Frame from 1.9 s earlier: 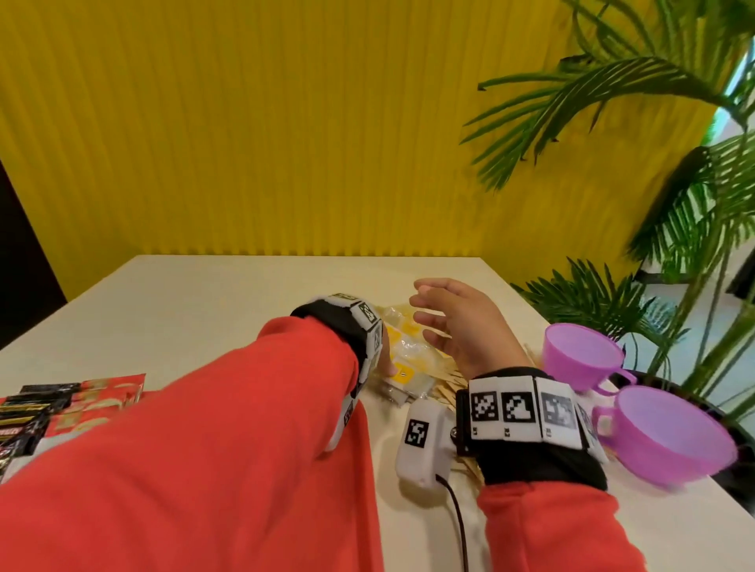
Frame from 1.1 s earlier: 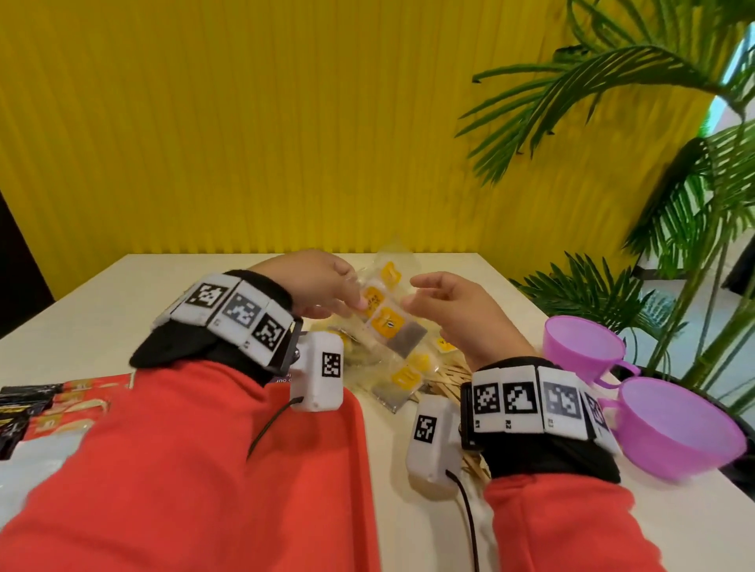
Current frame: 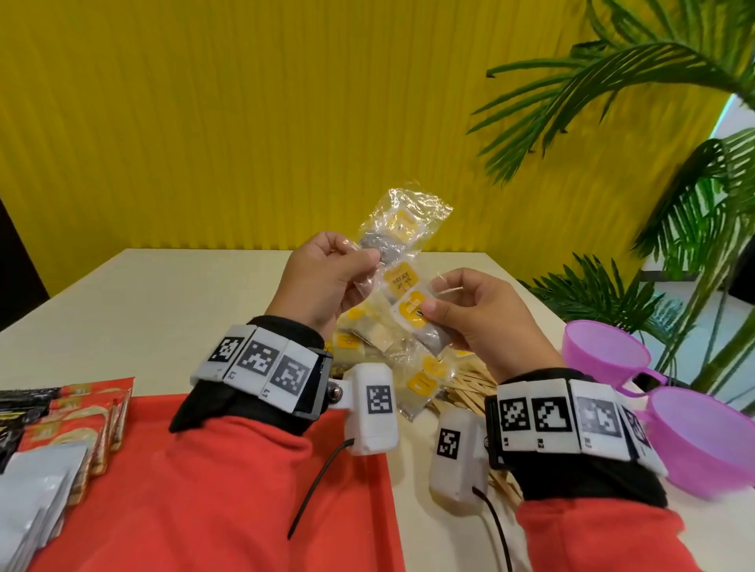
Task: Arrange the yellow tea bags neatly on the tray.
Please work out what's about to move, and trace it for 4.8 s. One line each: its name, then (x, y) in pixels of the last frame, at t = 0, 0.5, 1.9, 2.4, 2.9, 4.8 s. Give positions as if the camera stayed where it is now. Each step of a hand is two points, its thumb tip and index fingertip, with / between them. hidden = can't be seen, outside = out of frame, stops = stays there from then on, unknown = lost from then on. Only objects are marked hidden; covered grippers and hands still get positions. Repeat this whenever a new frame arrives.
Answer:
stack of yellow tea bags: (405, 277) (416, 321) (524, 275) (527, 276) (518, 281) (563, 277)
wrapped yellow tea bag: hidden hidden (469, 349) (469, 349) (469, 349) (469, 322)
left hand: (376, 254)/(353, 248) (373, 271)/(375, 250) unknown
right hand: (416, 303)/(430, 292) (418, 308)/(433, 316) (525, 284)/(527, 285) (524, 288)/(533, 292) (516, 292)/(525, 295) (571, 283)/(574, 270)

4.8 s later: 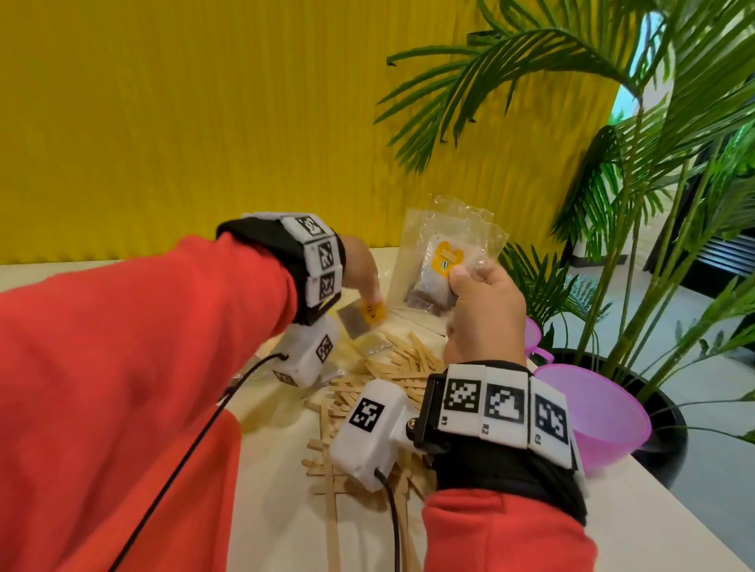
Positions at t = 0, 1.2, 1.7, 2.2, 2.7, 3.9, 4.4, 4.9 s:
stack of yellow tea bags: (446, 259) (445, 275) (443, 275) (445, 274) (435, 270) (414, 279) (414, 280) (433, 276)
left hand: (374, 301)/(364, 292) (381, 349)/(372, 329) unknown
right hand: (452, 265)/(458, 252) (443, 291)/(448, 290) (440, 291)/(447, 291) (443, 288)/(448, 287) (432, 285)/(434, 279) (419, 287)/(420, 279) (414, 291)/(418, 286) (430, 287)/(435, 291)

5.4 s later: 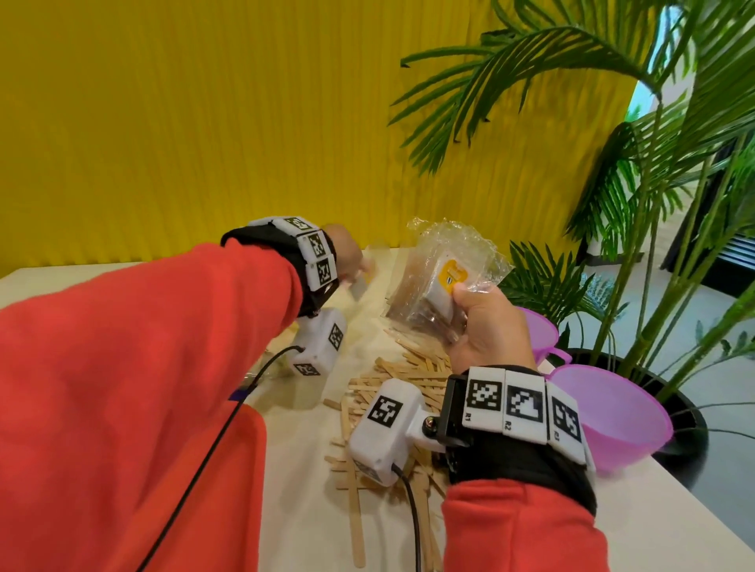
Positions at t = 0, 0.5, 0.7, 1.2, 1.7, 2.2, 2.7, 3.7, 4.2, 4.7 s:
stack of yellow tea bags: (446, 277) (437, 267) (431, 261) (380, 252) (207, 262) (5, 403) (14, 490) (33, 511) (34, 513) (6, 549)
left hand: (366, 267)/(366, 267) (397, 265)/(409, 271) (420, 292)/(419, 274) (354, 315)/(395, 276) (167, 321)/(189, 322) outside outside outside/(15, 376) (22, 377)/(49, 366) outside/(17, 409)
right hand: (444, 289)/(448, 286) (437, 275)/(437, 263) (426, 271)/(421, 254) (370, 252)/(360, 254) (175, 293)/(169, 262) outside outside outside/(15, 477) outside/(4, 489) outside

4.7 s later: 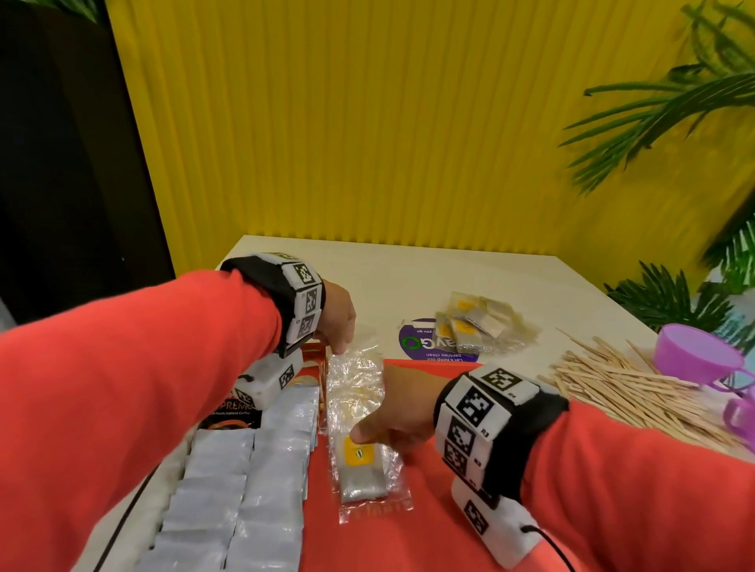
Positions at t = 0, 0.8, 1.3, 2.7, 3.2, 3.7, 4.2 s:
stack of yellow tea bags: (362, 430) (356, 459) (355, 468) (349, 470) stops
left hand: (341, 349)/(343, 344) (338, 379)/(348, 357) (340, 379)/(344, 351) (349, 306)/(316, 328) (322, 279)/(300, 307) (325, 294)/(306, 331) (363, 337)/(337, 375)
right hand: (355, 432)/(384, 431) (359, 459)/(371, 461) (382, 486)/(389, 477) (368, 327)/(373, 352) (375, 341)/(386, 368) (366, 345)/(379, 371) (378, 381)/(375, 417)

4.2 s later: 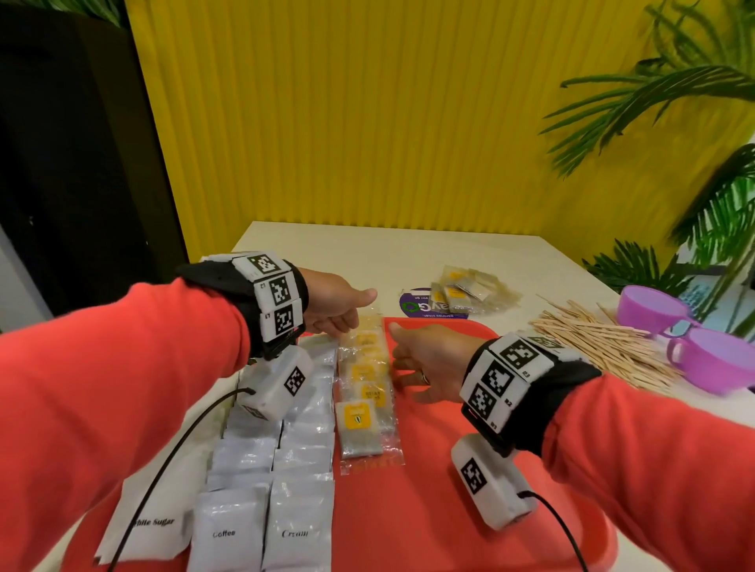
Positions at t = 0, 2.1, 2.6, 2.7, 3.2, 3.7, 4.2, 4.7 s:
bunch of yellow tea bags: (472, 290) (472, 290) (485, 291) (488, 291) (499, 291) (516, 272) (531, 267) (554, 276)
right hand: (386, 326)/(384, 358) (472, 284)/(467, 281) (529, 262)/(520, 252) (534, 263)/(525, 253) (558, 254)/(552, 247) (548, 270)/(545, 260) (539, 287)/(542, 277) (592, 230)/(605, 234)

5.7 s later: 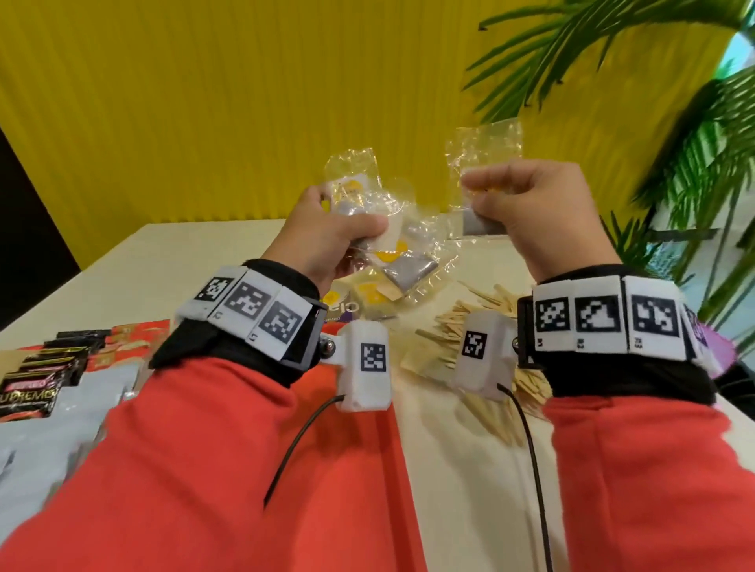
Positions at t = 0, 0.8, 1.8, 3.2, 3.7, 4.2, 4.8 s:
bunch of yellow tea bags: (387, 236) (420, 255) (398, 226) (406, 242) (455, 226) (469, 223) (530, 219)
wrapped yellow tea bag: (484, 177) hidden (471, 211) hidden hidden hidden hidden
left hand: (388, 221)/(342, 189) (412, 255)/(417, 220) (398, 246)/(415, 208) (400, 230)/(403, 220) (372, 205)/(372, 208) (373, 200)/(378, 207) (432, 323)/(404, 347)
right hand: (473, 204)/(460, 180) (444, 226)/(434, 229) (483, 194)/(476, 190) (418, 230)/(414, 229) (466, 205)/(470, 182) (477, 203)/(480, 203) (540, 201)/(543, 194)

